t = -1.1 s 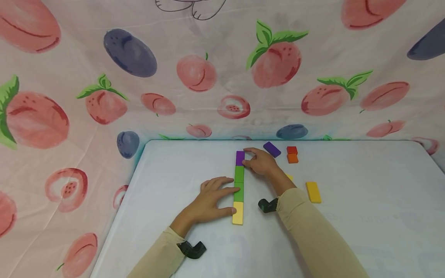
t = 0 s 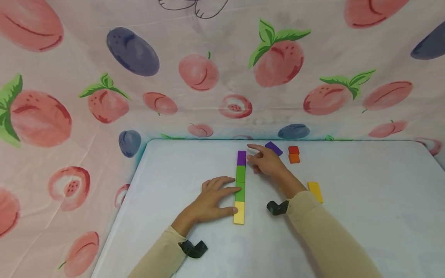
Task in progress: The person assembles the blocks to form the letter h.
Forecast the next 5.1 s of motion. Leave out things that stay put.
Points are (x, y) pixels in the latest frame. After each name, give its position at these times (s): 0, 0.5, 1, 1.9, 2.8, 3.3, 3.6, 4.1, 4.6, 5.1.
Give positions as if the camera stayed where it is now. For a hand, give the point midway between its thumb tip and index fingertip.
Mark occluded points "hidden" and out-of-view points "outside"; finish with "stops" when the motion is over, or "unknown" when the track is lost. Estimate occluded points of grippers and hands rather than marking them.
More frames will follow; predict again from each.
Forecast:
pale yellow rectangular block: (291, 178) (291, 178) (291, 178) (288, 182) (289, 188) (287, 202) (288, 208) (287, 212) stops
right hand: (248, 151) (266, 148) (284, 175) (288, 183) (289, 184) (286, 196) (286, 203) (286, 209) stops

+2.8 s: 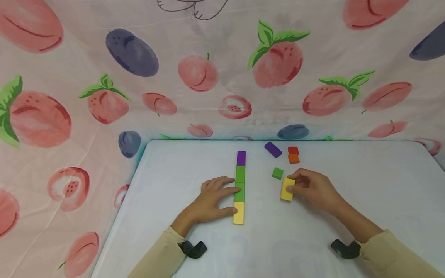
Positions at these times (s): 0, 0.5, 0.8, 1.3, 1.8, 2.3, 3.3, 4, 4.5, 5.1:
pale yellow rectangular block: (288, 189) (286, 202) (287, 208) (286, 213) stops
right hand: (288, 184) (285, 196) (285, 203) (285, 209) (284, 210) (284, 209) (284, 217) (283, 213) stops

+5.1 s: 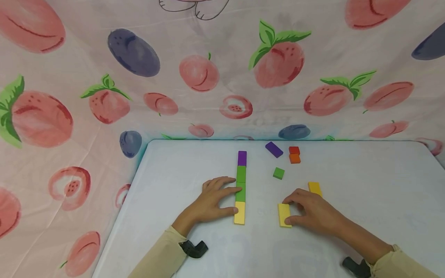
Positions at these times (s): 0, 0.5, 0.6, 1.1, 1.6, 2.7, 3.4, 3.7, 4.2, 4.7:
golden yellow rectangular block: (315, 188) (315, 188) (315, 188) (315, 188) (315, 188) (315, 192) (302, 192) (297, 190) (287, 192) (284, 191)
right hand: (283, 213) (284, 213) (284, 213) (287, 206) (309, 187) (313, 190) (301, 186) (296, 184) (288, 186) (285, 186)

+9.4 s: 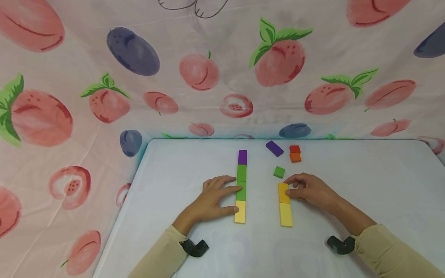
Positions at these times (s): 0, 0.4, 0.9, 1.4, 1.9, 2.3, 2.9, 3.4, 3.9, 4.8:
dark violet rectangular block: (275, 148) (275, 148) (275, 148) (275, 148) (275, 148) (273, 148) (273, 148) (271, 150) (269, 153) (258, 164)
right hand: (285, 189) (285, 189) (285, 187) (285, 173) (281, 154) (281, 149) (281, 151) (278, 153) (276, 154) (264, 163)

